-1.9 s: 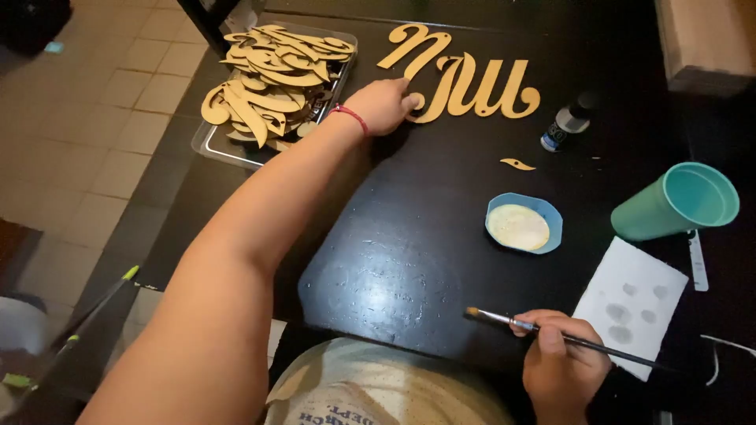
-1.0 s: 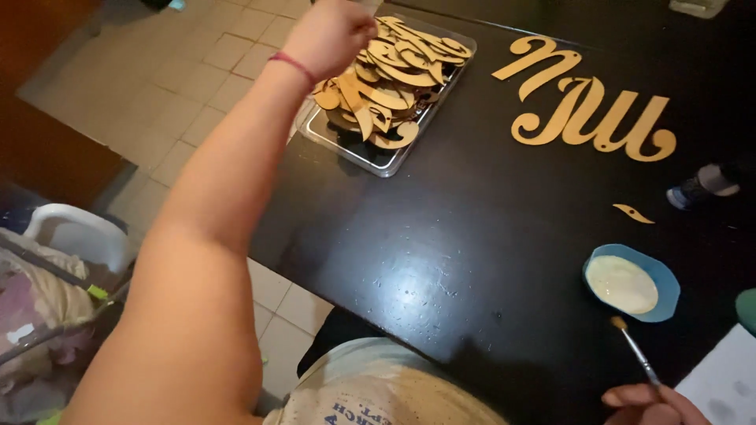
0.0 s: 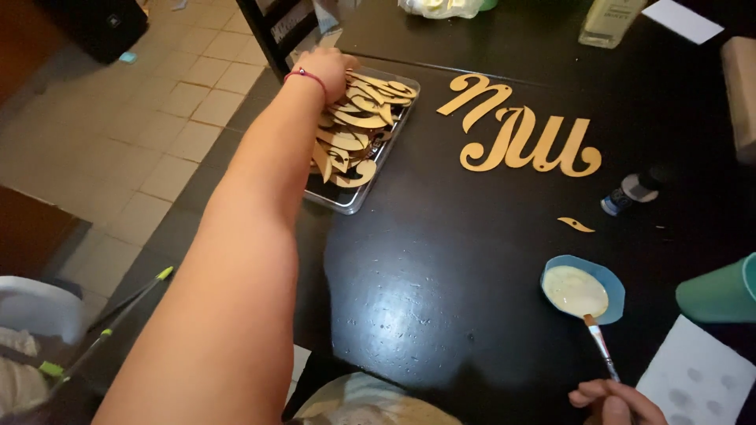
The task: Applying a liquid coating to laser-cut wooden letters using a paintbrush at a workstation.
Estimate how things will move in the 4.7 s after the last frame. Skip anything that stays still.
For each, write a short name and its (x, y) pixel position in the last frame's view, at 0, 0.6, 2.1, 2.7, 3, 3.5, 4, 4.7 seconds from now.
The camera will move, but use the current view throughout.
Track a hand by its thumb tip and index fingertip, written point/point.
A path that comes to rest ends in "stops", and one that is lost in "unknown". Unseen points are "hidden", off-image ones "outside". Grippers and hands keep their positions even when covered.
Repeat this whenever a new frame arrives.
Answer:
black-handled paintbrush: (613, 374) hidden (621, 355) (594, 368) (509, 356) (569, 370) (613, 369) outside
wooden script letter A: (369, 86) (390, 33) (511, 220) (447, 244) (417, 264) (425, 266) (485, 258) (592, 162)
left hand: (340, 93)/(354, 74) (355, 24)/(350, 37) (451, 314)/(473, 248) (354, 268)/(412, 243) (426, 285)/(441, 244) (416, 261)/(425, 265) (444, 304)/(469, 302) (517, 209)/(521, 189)

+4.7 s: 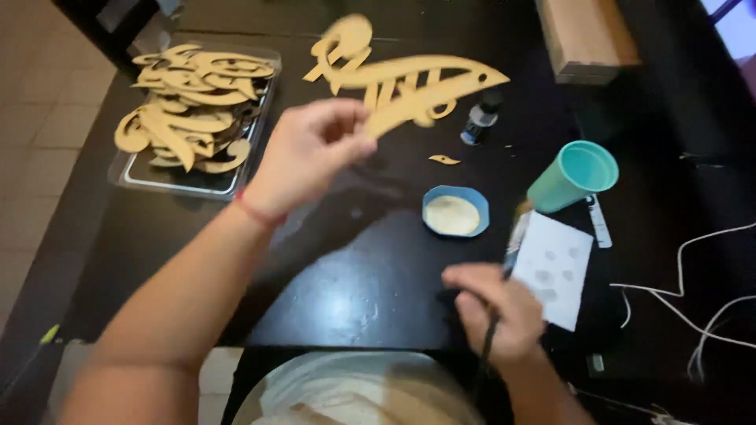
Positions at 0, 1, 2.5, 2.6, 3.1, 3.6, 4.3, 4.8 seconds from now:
black-handled paintbrush: (499, 301) (488, 278) (496, 282) (500, 281) (501, 281) (499, 280) (434, 219) (539, 227)
wooden script letter A: (402, 85) (518, 59) (490, 59) (490, 59) (490, 59) (490, 59) (490, 59) hidden
oval spiral wooden letter: (234, 65) (234, 65) (234, 65) (234, 65) (243, 72) (236, 72) (378, 148) (356, 239)
left hand: (375, 151)/(373, 132) (482, 70)/(486, 78) (175, 41)/(174, 39) (193, 67)/(190, 45) (201, 79)/(210, 69) (200, 39)/(213, 40) (292, 206)/(289, 219) (324, 292)/(312, 301)
right hand: (460, 293)/(453, 276) (469, 298)/(451, 295) (473, 328)/(456, 311) (479, 314)/(461, 306) (482, 302)/(464, 294) (479, 297)/(462, 296) (386, 185)/(395, 159) (514, 211)/(502, 215)

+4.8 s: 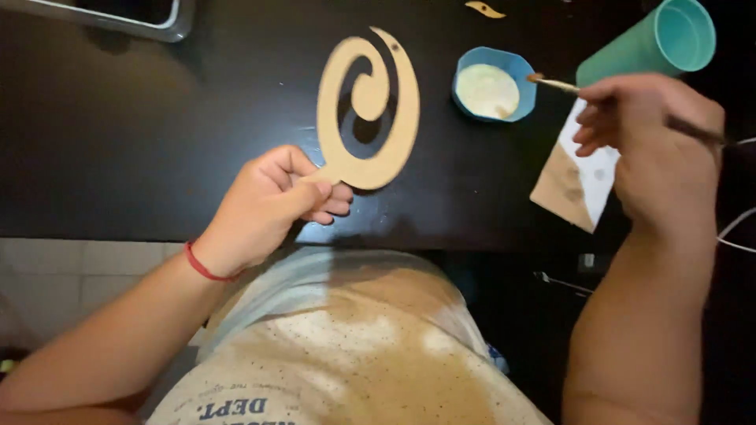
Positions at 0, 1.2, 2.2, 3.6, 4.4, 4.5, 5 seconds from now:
black-handled paintbrush: (644, 111) (639, 116) (519, 219) (509, 261) (530, 254) (540, 223) (532, 213)
oval spiral wooden letter: (367, 111) (390, 139) (362, 117) (375, 116) (375, 134) (378, 144) (378, 156)
left hand: (330, 178)/(315, 189) (346, 197)/(351, 201) (303, 199)/(313, 206) (306, 199)/(313, 211) (298, 214)/(302, 231) (299, 218)/(297, 236) (294, 229)/(288, 251)
right hand: (620, 82)/(584, 89) (643, 102)/(644, 113) (464, 190)/(467, 181) (466, 234)/(463, 240) (485, 224)/(493, 218) (496, 198)/(500, 191) (483, 197)/(492, 188)

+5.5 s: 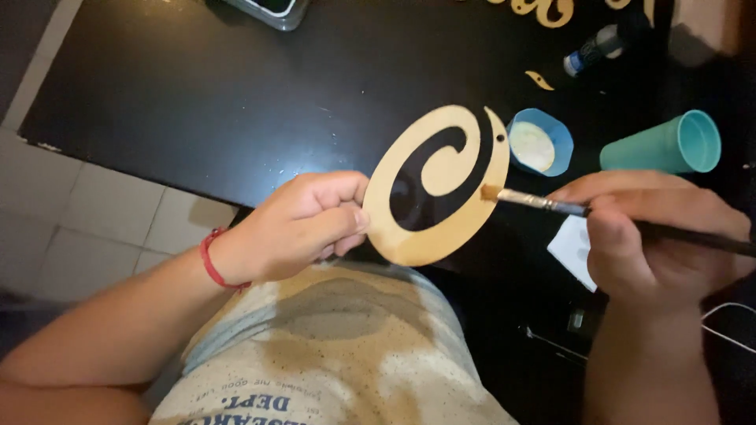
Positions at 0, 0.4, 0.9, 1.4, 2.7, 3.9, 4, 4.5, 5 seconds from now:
black-handled paintbrush: (620, 221) (639, 217) (651, 165) (642, 153) (673, 228) (674, 150) (679, 172) (631, 208) (630, 223)
oval spiral wooden letter: (436, 184) (434, 197) (439, 218) (439, 231) (442, 238) (423, 195) (433, 197) (441, 196) (443, 198)
left hand: (359, 216)/(351, 235) (355, 223)/(346, 244) (363, 235)/(348, 256) (359, 243)/(352, 262) (360, 247)/(350, 266) (361, 218)/(359, 234) (367, 216)/(365, 232) (370, 217)/(360, 235) (366, 221)/(353, 237)
right hand: (595, 204)/(584, 212) (633, 194)/(633, 202) (665, 135)/(656, 145) (656, 122)/(659, 130) (742, 232)/(700, 211) (677, 135)/(670, 148) (705, 157)/(693, 166) (629, 202)/(619, 199) (627, 210)/(618, 215)

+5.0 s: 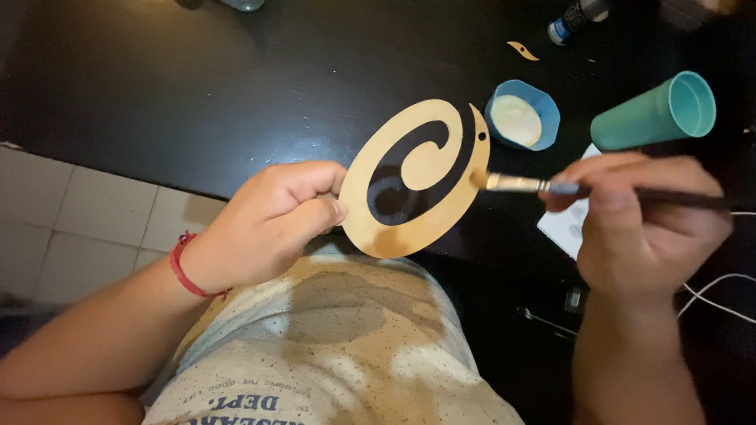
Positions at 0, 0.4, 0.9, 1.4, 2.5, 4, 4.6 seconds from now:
black-handled paintbrush: (608, 192) (619, 227) (621, 169) (651, 101) (547, 196) (540, 274) (589, 249)
oval spiral wooden letter: (415, 177) (419, 177) (419, 197) (419, 210) (382, 127) (444, 132) (443, 146)
left hand: (334, 206)/(322, 223) (340, 206)/(329, 224) (337, 216)/(322, 233) (334, 221)/(317, 236) (314, 181)/(325, 181) (369, 193)/(368, 208) (368, 197)/(362, 218)
right hand: (604, 178)/(597, 185) (616, 214)/(606, 212) (620, 145)/(614, 160) (658, 80)/(648, 96) (517, 196)/(523, 180) (505, 248)/(508, 243) (573, 222)/(571, 231)

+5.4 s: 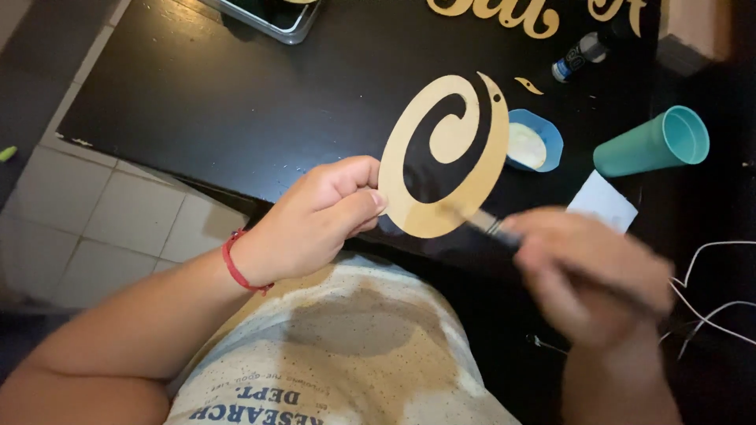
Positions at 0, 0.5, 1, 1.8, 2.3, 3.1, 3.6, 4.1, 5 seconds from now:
black-handled paintbrush: (555, 262) (595, 248) (564, 280) (637, 157) (632, 142) (650, 127) (663, 132) (659, 144) (596, 157)
oval spiral wooden letter: (444, 155) (438, 153) (438, 152) (438, 197) (436, 196) (438, 199) (439, 203) (442, 190) (415, 164)
left hand: (379, 198)/(378, 215) (374, 195)/(369, 215) (375, 196)/(369, 213) (366, 221)/(358, 239) (361, 219)/(350, 234) (364, 218)/(356, 235) (363, 219)/(355, 237) (379, 217)/(379, 228) (360, 170)/(366, 189)
right hand: (527, 246)/(525, 247) (550, 237)/(559, 235) (525, 265)/(534, 256) (601, 147)/(608, 141) (601, 135)/(601, 132) (648, 103)/(651, 122) (682, 95)/(665, 128) (657, 147)/(647, 125) (618, 151)/(621, 153)

